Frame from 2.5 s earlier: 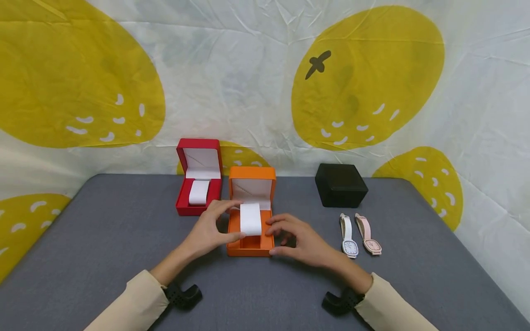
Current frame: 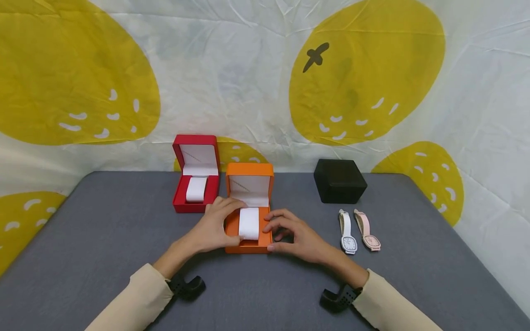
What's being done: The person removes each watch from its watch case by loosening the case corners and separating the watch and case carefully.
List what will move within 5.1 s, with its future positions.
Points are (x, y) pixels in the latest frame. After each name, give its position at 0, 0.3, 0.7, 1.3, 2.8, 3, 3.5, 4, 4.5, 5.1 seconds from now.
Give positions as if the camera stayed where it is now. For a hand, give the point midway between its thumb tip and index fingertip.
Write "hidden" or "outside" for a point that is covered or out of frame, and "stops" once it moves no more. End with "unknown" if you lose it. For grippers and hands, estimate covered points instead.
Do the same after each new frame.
white watch cushion: (249, 223) (249, 225) (248, 225) (248, 224) (248, 224) (249, 224) (248, 217) (251, 202) (250, 196) (249, 196)
orange watch box: (249, 209) (249, 209) (249, 209) (249, 209) (249, 209) (249, 208) (248, 202) (252, 187) (250, 182) (249, 181)
left hand: (250, 224) (250, 226) (250, 226) (253, 224) (238, 230) (240, 233) (241, 224) (242, 208) (243, 203) (241, 203)
right hand: (272, 241) (272, 242) (272, 242) (272, 242) (274, 232) (270, 237) (270, 229) (272, 214) (273, 206) (270, 205)

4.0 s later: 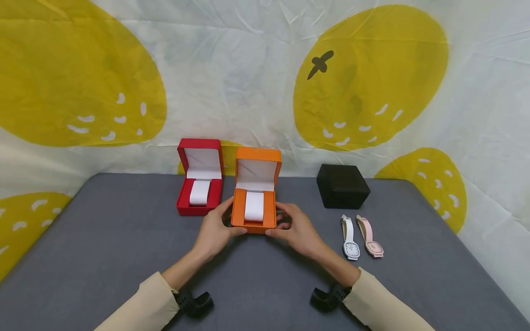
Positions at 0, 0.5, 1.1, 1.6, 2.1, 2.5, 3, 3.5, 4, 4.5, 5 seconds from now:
white watch cushion: (254, 206) (253, 200) (252, 199) (250, 194) (248, 190) stops
orange watch box: (255, 190) (253, 185) (252, 185) (251, 180) stops
left hand: (245, 212) (246, 207) (244, 207) (239, 204) (238, 201) (243, 201) (264, 194) (297, 186) (319, 183) (333, 191) (340, 195)
right hand: (275, 218) (275, 210) (272, 208) (271, 204) (270, 200) (274, 199) (299, 192) (334, 178) (365, 172) (376, 176) (371, 182)

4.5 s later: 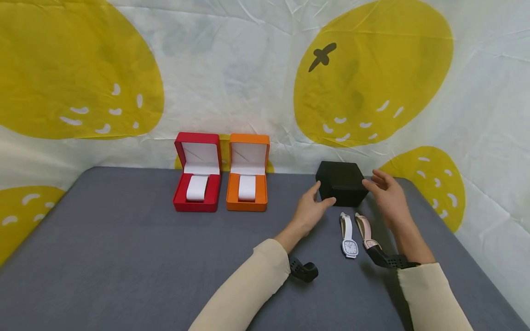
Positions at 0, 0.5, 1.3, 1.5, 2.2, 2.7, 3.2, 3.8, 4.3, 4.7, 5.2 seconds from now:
black watch box: (341, 184) (341, 182) (341, 180) (337, 179) (326, 174) (311, 178) (296, 186) (274, 212) (258, 232) (253, 235) (253, 236)
left hand: (333, 188) (339, 193) (337, 189) (333, 187) (317, 181) (300, 186) (280, 199) (255, 229) (238, 245) (234, 251) (235, 244)
right hand: (376, 173) (371, 180) (368, 181) (364, 180) (351, 178) (336, 181) (321, 193) (298, 222) (282, 242) (280, 245) (281, 247)

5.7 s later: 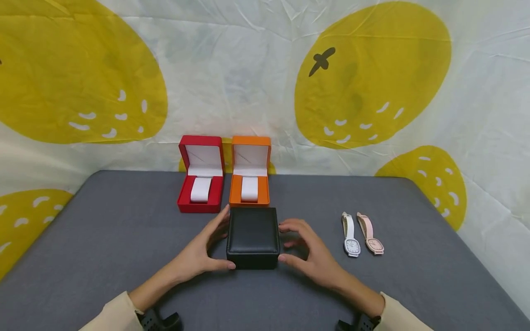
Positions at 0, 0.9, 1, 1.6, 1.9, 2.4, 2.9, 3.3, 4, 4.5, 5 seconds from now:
right hand: (285, 243) (281, 246) (281, 247) (279, 248) (280, 246) (279, 244) (282, 238) (282, 234) (282, 221) (282, 212) (281, 206)

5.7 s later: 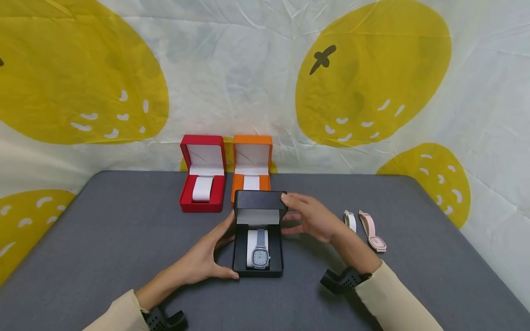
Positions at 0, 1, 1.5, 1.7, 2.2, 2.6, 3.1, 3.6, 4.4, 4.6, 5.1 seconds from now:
left hand: (242, 243) (242, 243) (243, 243) (243, 242) (242, 242) (243, 243) (243, 245) (249, 247) (258, 247) stops
right hand: (286, 197) (287, 188) (288, 188) (288, 189) (289, 191) (291, 204) (292, 226) (287, 251) (280, 254) stops

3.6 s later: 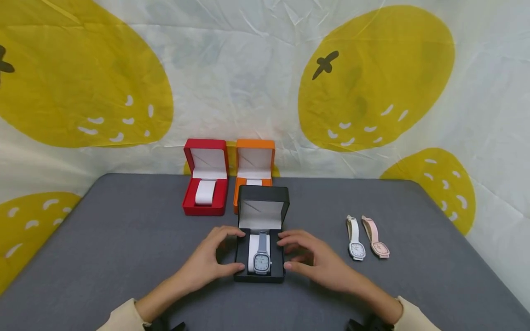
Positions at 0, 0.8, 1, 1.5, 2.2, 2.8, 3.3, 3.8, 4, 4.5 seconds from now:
left hand: (250, 252) (259, 252) (259, 251) (260, 253) stops

